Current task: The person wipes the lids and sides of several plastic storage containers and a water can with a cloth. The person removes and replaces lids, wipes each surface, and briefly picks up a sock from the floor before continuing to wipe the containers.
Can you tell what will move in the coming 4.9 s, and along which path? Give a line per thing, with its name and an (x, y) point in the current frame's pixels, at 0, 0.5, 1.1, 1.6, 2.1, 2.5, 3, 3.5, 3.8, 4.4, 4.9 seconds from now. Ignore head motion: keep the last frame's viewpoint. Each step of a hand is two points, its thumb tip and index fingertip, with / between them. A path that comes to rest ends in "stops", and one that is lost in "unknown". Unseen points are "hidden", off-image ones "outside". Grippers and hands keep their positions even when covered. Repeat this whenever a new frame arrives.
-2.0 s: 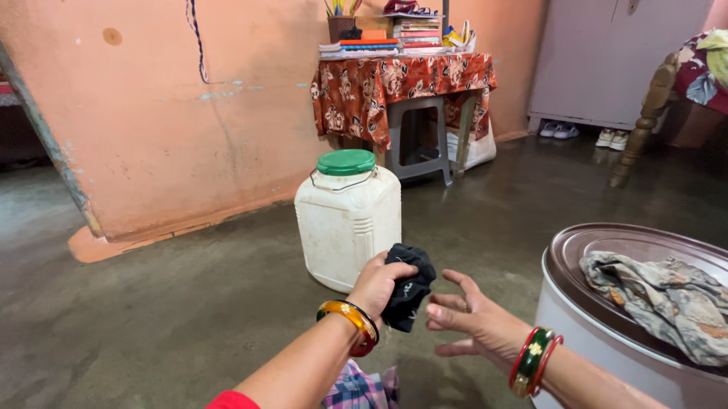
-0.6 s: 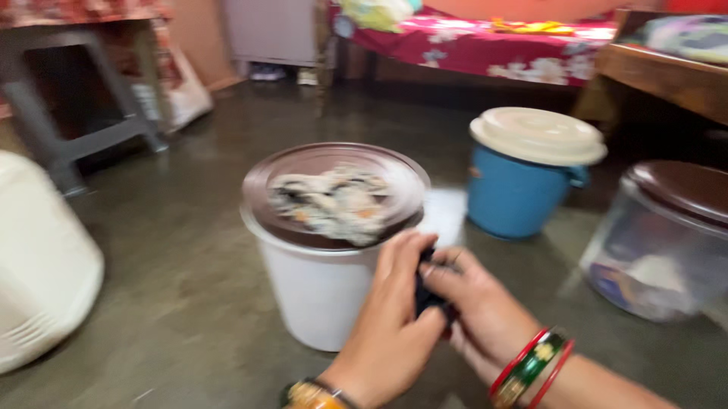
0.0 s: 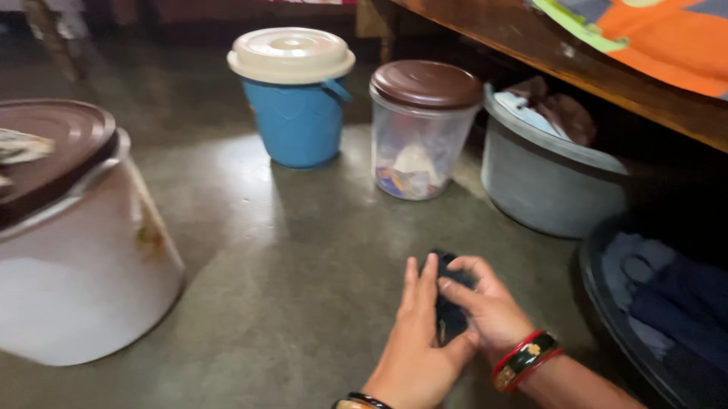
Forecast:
black sock: (452, 298) (651, 287) (661, 283) hidden hidden hidden hidden hidden hidden hidden hidden
grey patterned cleaning cloth: (20, 150) (20, 150) (20, 150) (20, 150) (20, 150) outside (26, 181) (59, 159) (95, 157) (9, 133) (105, 145)
left hand: (475, 340)/(429, 255) (625, 372)/(572, 291) (509, 336)/(472, 267) (184, 312)/(179, 216) outside outside outside outside outside outside outside
right hand: (445, 282)/(447, 268) (621, 286)/(650, 279) (513, 263)/(526, 223) (330, 288)/(314, 265) outside outside outside outside outside outside outside/(8, 141)

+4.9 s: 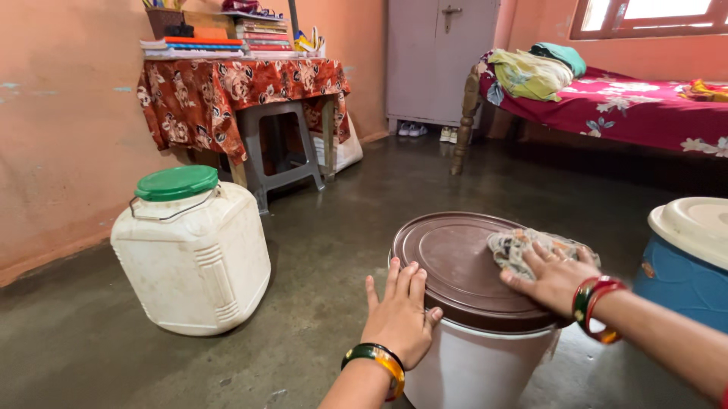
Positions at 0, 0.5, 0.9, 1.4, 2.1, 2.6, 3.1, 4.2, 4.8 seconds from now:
grey patterned cleaning cloth: (537, 252) (475, 284) (498, 278) (493, 230) (446, 250) (545, 259) (522, 237) (581, 287) (563, 284)
round brown bucket lid: (480, 267) (480, 267) (480, 267) (480, 267) (480, 267) (480, 267) (480, 267) (486, 260) (474, 199)
left hand: (437, 308)/(419, 269) (434, 310)/(419, 270) (510, 294)/(485, 251) (525, 241)/(519, 224) (476, 263)/(445, 250) (576, 265)/(545, 254) (536, 242)/(535, 226) (553, 323)/(537, 306) (497, 197)/(501, 192)
right hand: (506, 273)/(522, 245) (516, 311)/(505, 274) (571, 234)/(574, 234) (571, 243)/(548, 235) (572, 253)/(556, 233) (562, 249)/(549, 238) (572, 259)/(578, 241) (629, 258)/(611, 242) (595, 243)/(583, 232)

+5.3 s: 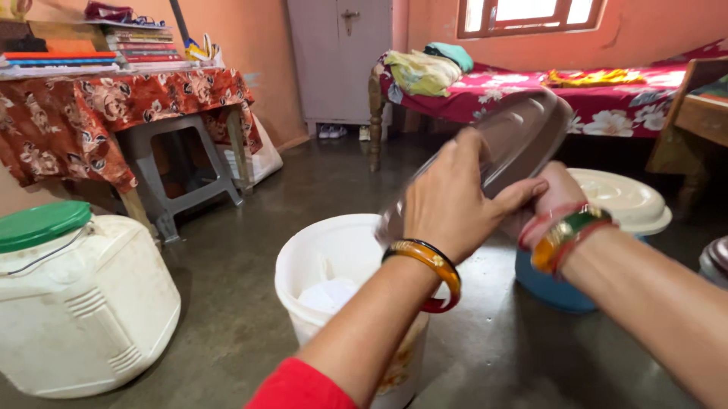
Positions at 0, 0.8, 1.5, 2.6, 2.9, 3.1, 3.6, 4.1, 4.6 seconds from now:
grey patterned cleaning cloth: (504, 232) (640, 153) (574, 262) (462, 309) (448, 313) (451, 313) (453, 305) (434, 243) (401, 256)
round brown bucket lid: (483, 159) (552, 203) (496, 158) (363, 259) (360, 262) (363, 267) (359, 267) (347, 285) (347, 286)
white plastic bucket with flower print: (347, 318) (347, 318) (347, 318) (347, 318) (347, 318) (357, 346) (359, 362) (364, 382) (349, 378)
left hand: (539, 185)/(475, 153) (507, 193)/(507, 144) (461, 205)/(483, 164) (305, 265)/(289, 243) (289, 254)/(275, 233) (291, 248)/(296, 247) (278, 260)/(281, 255) (288, 316)/(256, 322) (278, 257)/(280, 242)
right hand: (507, 148)/(489, 140) (558, 154)/(572, 122) (589, 199)/(560, 209) (436, 250)/(440, 242) (436, 249)/(439, 248) (435, 248)/(436, 245) (435, 242)/(446, 246) (410, 183)/(405, 191) (376, 259)/(389, 238)

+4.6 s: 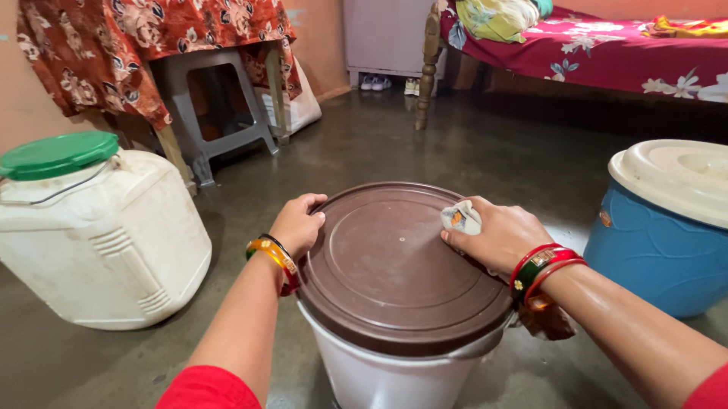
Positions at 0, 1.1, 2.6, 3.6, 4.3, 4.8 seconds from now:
grey patterned cleaning cloth: (478, 233) (359, 264) (397, 190) (502, 231) (446, 310) (507, 228)
round brown bucket lid: (402, 259) (460, 286) stops
white plastic bucket with flower print: (398, 369) outside stops
left hand: (322, 215)/(325, 198) (248, 228)/(295, 227) (302, 266)/(294, 242) (484, 355)/(415, 313) (463, 330)/(422, 251) (527, 267)/(526, 230)
right hand: (445, 233)/(461, 207) (312, 299)/(304, 252) (384, 201)/(414, 184) (509, 256)/(524, 223) (534, 238)/(524, 216) (572, 226)/(556, 221)

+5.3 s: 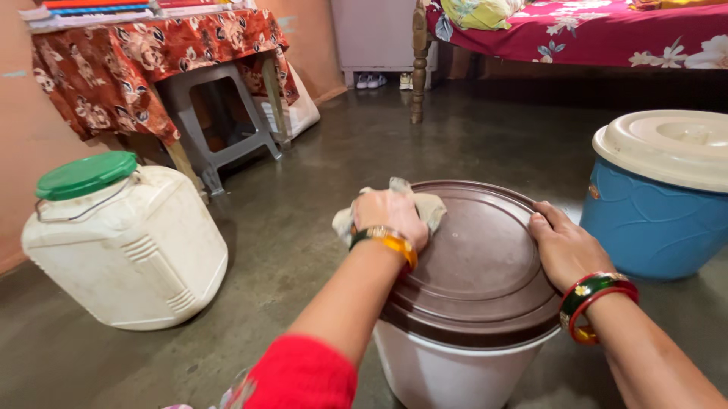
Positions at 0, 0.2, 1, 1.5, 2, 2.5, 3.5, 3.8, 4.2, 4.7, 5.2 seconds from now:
grey patterned cleaning cloth: (390, 212) (426, 261) (422, 269) (468, 194) (478, 271) (547, 229) (409, 265) (390, 216) (403, 235) (509, 231) (557, 213)
left hand: (415, 221)/(403, 211) (469, 279)/(453, 265) (373, 218)/(348, 212) (367, 244)/(350, 222) (359, 241)/(345, 223) (429, 257)/(372, 245) (403, 266)/(373, 254) (381, 215)/(369, 201) (391, 239)/(376, 222) (515, 264)/(465, 192) (421, 230)/(378, 215)
right hand: (537, 216)/(541, 203) (542, 218)/(545, 206) (425, 298)/(412, 242) (470, 206)/(479, 176) (484, 296)/(498, 247) (568, 243)/(562, 213) (469, 253)/(472, 224) (470, 257)/(462, 223) (467, 255)/(467, 227) (505, 249)/(502, 206) (552, 227)/(585, 198)

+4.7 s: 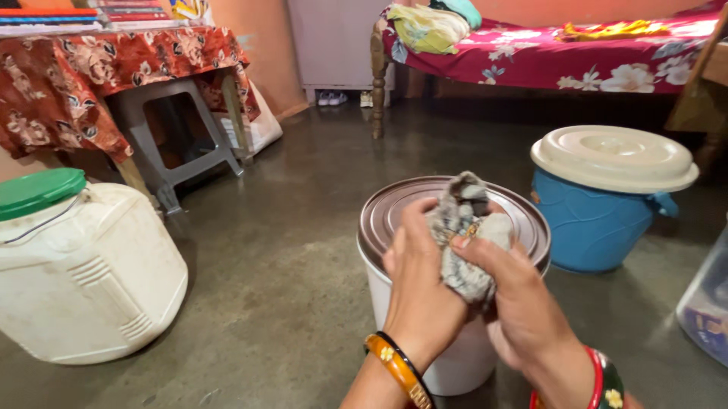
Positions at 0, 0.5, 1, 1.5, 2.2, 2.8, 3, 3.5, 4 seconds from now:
grey patterned cleaning cloth: (471, 236) (512, 219) (426, 186) (460, 191) (487, 209) (489, 183) (484, 171) (489, 166) (518, 193)
round brown bucket lid: (455, 233) (455, 233) (455, 233) (455, 233) (455, 233) (438, 205) (441, 190) (443, 178) (456, 179)
white plastic bucket with flower print: (446, 332) (446, 332) (446, 332) (446, 332) (446, 332) (444, 290) (448, 272) (455, 248) (459, 252)
left hand: (477, 265)/(431, 203) (392, 240)/(349, 227) (378, 237)/(357, 213) (376, 238)/(352, 217) (376, 225)/(354, 211) (380, 231)/(346, 208) (382, 216)/(361, 188) (390, 207)/(389, 187) (386, 209)/(371, 188)
right hand: (468, 253)/(463, 214) (509, 232)/(534, 205) (415, 192)/(415, 174) (453, 196)/(453, 173) (483, 219)/(493, 198) (482, 192)/(498, 173) (482, 179)/(495, 163) (488, 172)/(496, 156) (514, 197)/(525, 175)

